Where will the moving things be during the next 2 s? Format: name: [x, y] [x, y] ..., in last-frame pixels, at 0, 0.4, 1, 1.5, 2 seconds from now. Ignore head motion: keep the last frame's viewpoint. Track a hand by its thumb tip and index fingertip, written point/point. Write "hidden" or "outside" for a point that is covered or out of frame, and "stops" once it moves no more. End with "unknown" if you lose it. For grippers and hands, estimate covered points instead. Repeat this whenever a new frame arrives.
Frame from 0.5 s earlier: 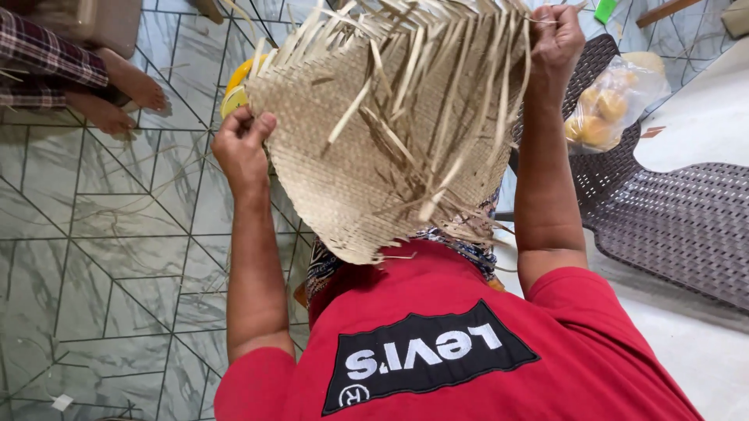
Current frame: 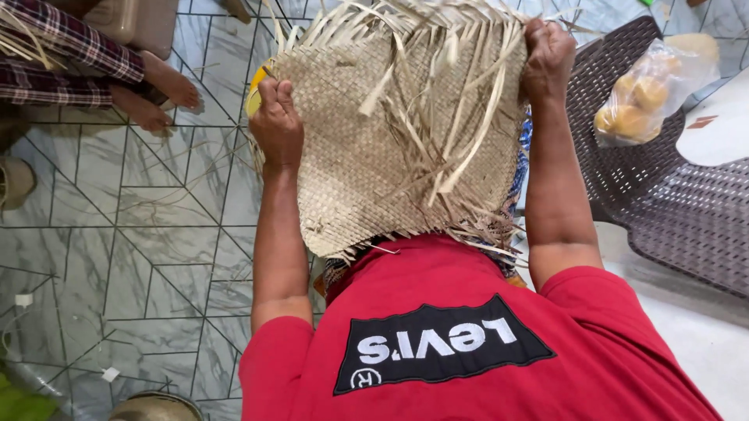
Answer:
woven straw mat: [404, 134] [396, 136] [424, 127] [414, 125] [413, 123]
left hand: [283, 85]/[281, 91] [276, 115]/[274, 116] [312, 117]/[316, 128] [315, 132]/[317, 154] [336, 166]/[305, 160]
right hand: [538, 23]/[525, 45] [523, 81]/[513, 91] [558, 74]/[549, 83] [536, 107]/[535, 113] [541, 135]/[526, 155]

